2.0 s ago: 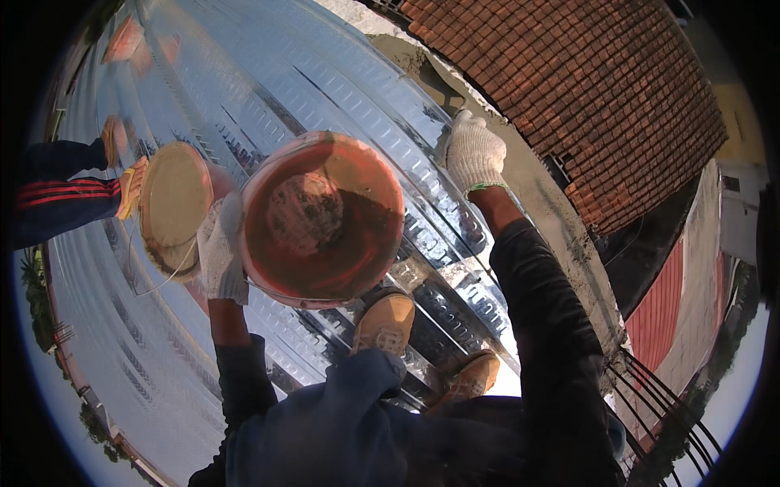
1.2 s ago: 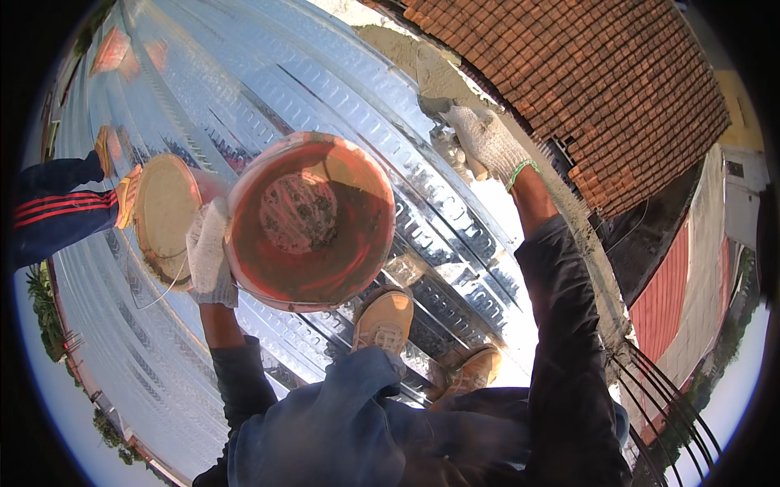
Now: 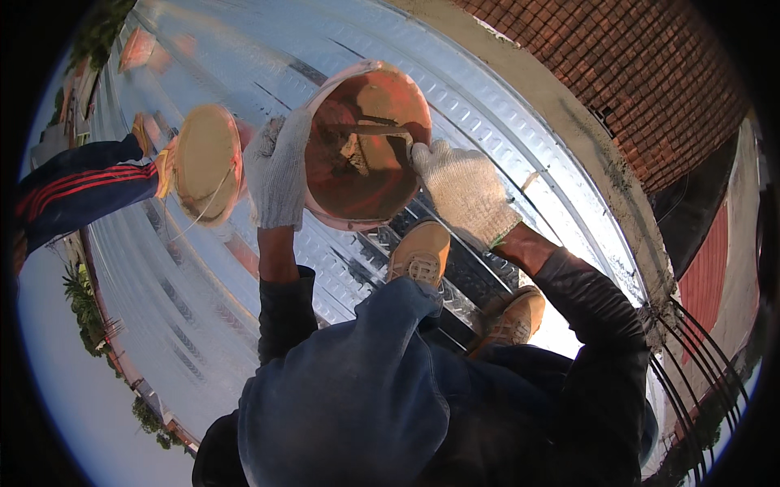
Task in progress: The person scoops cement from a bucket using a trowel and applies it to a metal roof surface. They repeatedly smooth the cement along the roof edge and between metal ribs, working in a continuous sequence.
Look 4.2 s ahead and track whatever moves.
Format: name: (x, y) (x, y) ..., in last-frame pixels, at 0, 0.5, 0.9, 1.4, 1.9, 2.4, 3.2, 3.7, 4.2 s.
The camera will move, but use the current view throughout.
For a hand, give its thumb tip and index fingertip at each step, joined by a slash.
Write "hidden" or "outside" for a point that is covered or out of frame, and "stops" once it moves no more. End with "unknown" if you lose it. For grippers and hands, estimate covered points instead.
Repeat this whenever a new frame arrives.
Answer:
steel trowel with wooden handle: (384, 133) (390, 153) (390, 168) (413, 158) (538, 64) (524, 73) (473, 26) (454, 20) (545, 95)
nearly empty red bucket: (363, 146) (362, 150) (382, 146) (361, 151) (355, 151) (352, 150) (345, 148) stops
left hand: (296, 119)/(305, 122) (298, 128)/(306, 134) (320, 140)/(325, 145) (271, 140)/(281, 141) (266, 145)/(275, 142) (257, 143)/(269, 141) (253, 167)/(254, 159) (242, 167)/(247, 166) (252, 158)/(258, 153)
right hand: (440, 187)/(433, 160) (442, 203)/(438, 182) (434, 221)/(432, 204) (473, 203)/(472, 212) (535, 111)/(547, 103) (541, 85)/(553, 94) (483, 28)/(502, 27) (469, 23)/(499, 37) (573, 110)/(594, 120)

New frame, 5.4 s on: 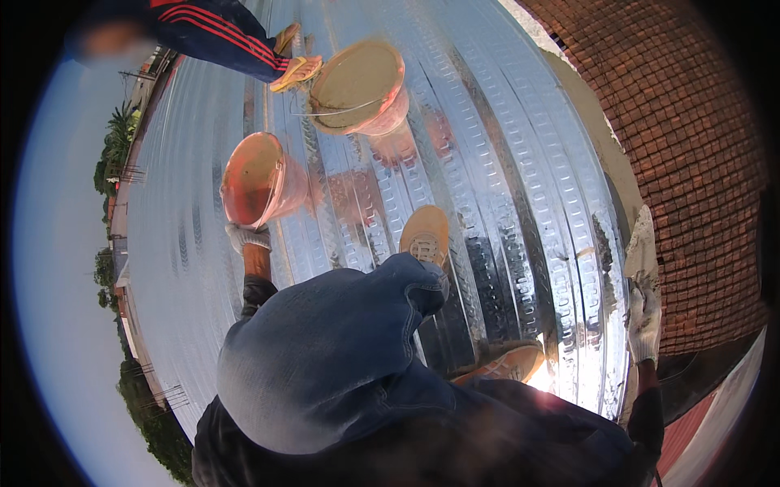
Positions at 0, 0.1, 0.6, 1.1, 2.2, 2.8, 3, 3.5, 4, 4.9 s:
steel trowel with wooden handle: (641, 253) (648, 264) (625, 225) (547, 135) (380, 74) (548, 85) (619, 128) (621, 133) (615, 131) (634, 185)
left hand: (237, 217)/(248, 206) (229, 208)/(239, 197) (316, 229)/(307, 227) (327, 236)/(316, 231) (325, 238)/(316, 236) (286, 219)/(285, 228) (247, 167)/(248, 177) (265, 101)/(257, 112) (256, 123)/(256, 136) (273, 129)/(271, 144)
right hand: (644, 296)/(650, 294) (642, 302)/(644, 302) (624, 276)/(615, 289) (530, 218)/(542, 229) (401, 67)/(420, 78) (579, 117)/(584, 141) (623, 169)/(630, 179) (639, 176)/(644, 170) (643, 149)/(652, 156) (650, 213)/(649, 223)

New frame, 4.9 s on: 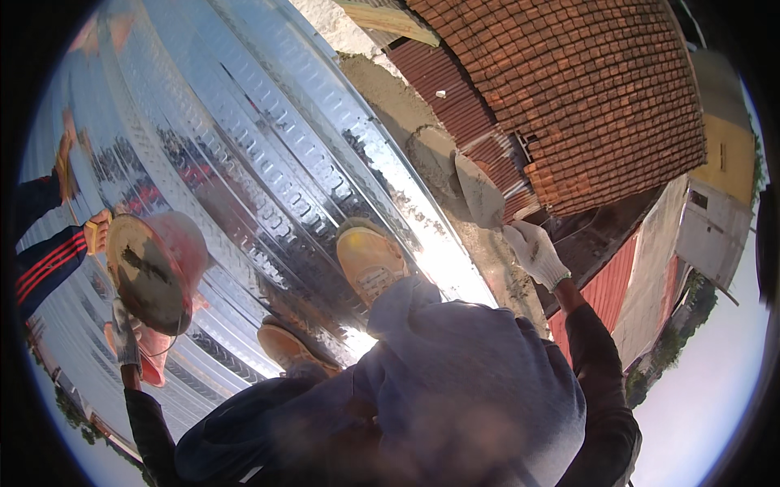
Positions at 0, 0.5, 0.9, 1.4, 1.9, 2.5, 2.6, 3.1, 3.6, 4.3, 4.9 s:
steel trowel with wooden handle: (483, 197) (475, 158) (482, 202) (464, 195) (488, 189) (493, 180) (480, 174) (443, 123) (448, 160) (451, 143) (498, 156)
left hand: (115, 302)/(121, 301) (113, 307)/(126, 305) (110, 306)/(125, 305) (113, 305)/(127, 306) (118, 299)/(133, 304) (122, 304)/(134, 305) (121, 305)/(134, 305) (124, 307)/(136, 308) stops
right hand: (505, 234)/(506, 236) (489, 224)/(496, 211) (488, 257)/(495, 250) (475, 241)/(471, 243) (489, 239)/(498, 230) (486, 231)/(499, 219) (474, 227)/(489, 212) (444, 180)/(457, 167) (465, 220)/(475, 209) (499, 154)/(494, 145) (523, 185)/(522, 179)

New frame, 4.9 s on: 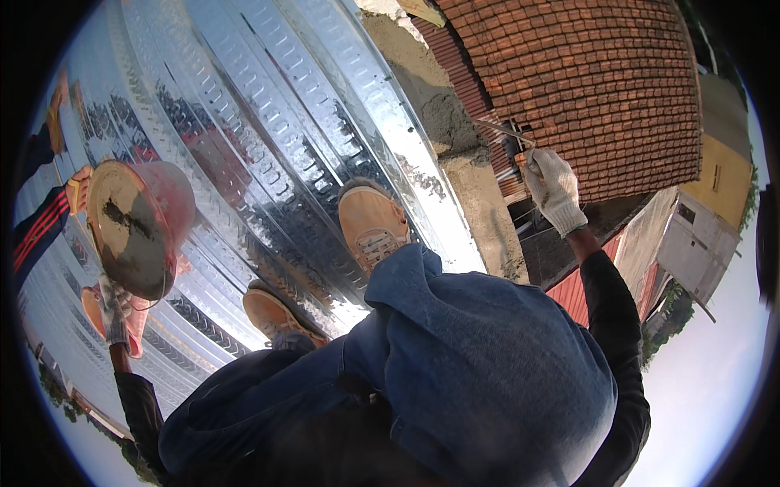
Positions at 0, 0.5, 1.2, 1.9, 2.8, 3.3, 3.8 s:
steel trowel with wooden handle: (508, 134) (506, 158) (476, 198) (473, 175) (512, 183) (465, 157) (414, 55)
right hand: (530, 166)/(530, 160) (527, 206)/(531, 196) (492, 234)/(499, 233) (494, 208)/(501, 205) (504, 233)/(510, 225) (454, 188)/(438, 203) (400, 82)/(383, 105)

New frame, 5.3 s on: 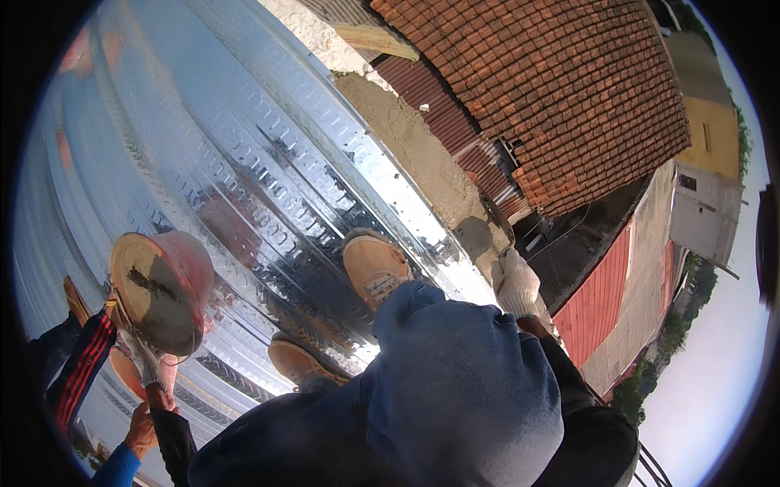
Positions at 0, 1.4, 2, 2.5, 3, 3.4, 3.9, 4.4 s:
steel trowel with wooden handle: (498, 224) (436, 263) (391, 102) (223, 160) (128, 170) (119, 172) (133, 11) outside
red bucket full of cement: (160, 292) (154, 295) (166, 290) (197, 272) (221, 262) (204, 269) (118, 138) (166, 45)
left hand: (149, 402)/(173, 404) (95, 290)/(112, 294) (116, 317)/(134, 294) (135, 309)/(151, 283) (166, 337)/(178, 314) (160, 338)/(168, 314) (69, 197)/(96, 177) (104, 73)/(124, 78)
right hand: (496, 263)/(507, 261) (420, 295)/(436, 291) (376, 173)/(380, 177) (243, 210)/(258, 216) (149, 212)/(172, 206) (133, 206)/(155, 209) (136, 37)/(142, 47) outside

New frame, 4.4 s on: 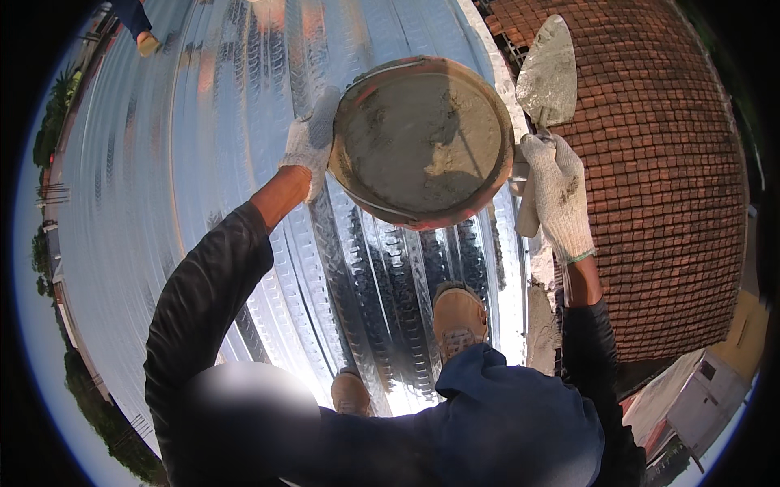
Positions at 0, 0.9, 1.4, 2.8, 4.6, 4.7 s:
steel trowel with wooden handle: (545, 85) (433, 116) (468, 136) (554, 174) (493, 186) (500, 191)
red bucket full of cement: (420, 142) (410, 161) (437, 145) (389, 133) (426, 140) (426, 141)
left hand: (325, 97)/(341, 115) (311, 116)/(332, 129) (349, 85)/(362, 103) (307, 74)/(327, 91) (353, 67)/(358, 79) (350, 69)/(355, 82)
right hand: (529, 142)/(522, 147) (519, 190)/(513, 173) (501, 188)/(513, 197) (556, 232)/(562, 229) (526, 248)/(513, 262) (535, 255)/(519, 266)

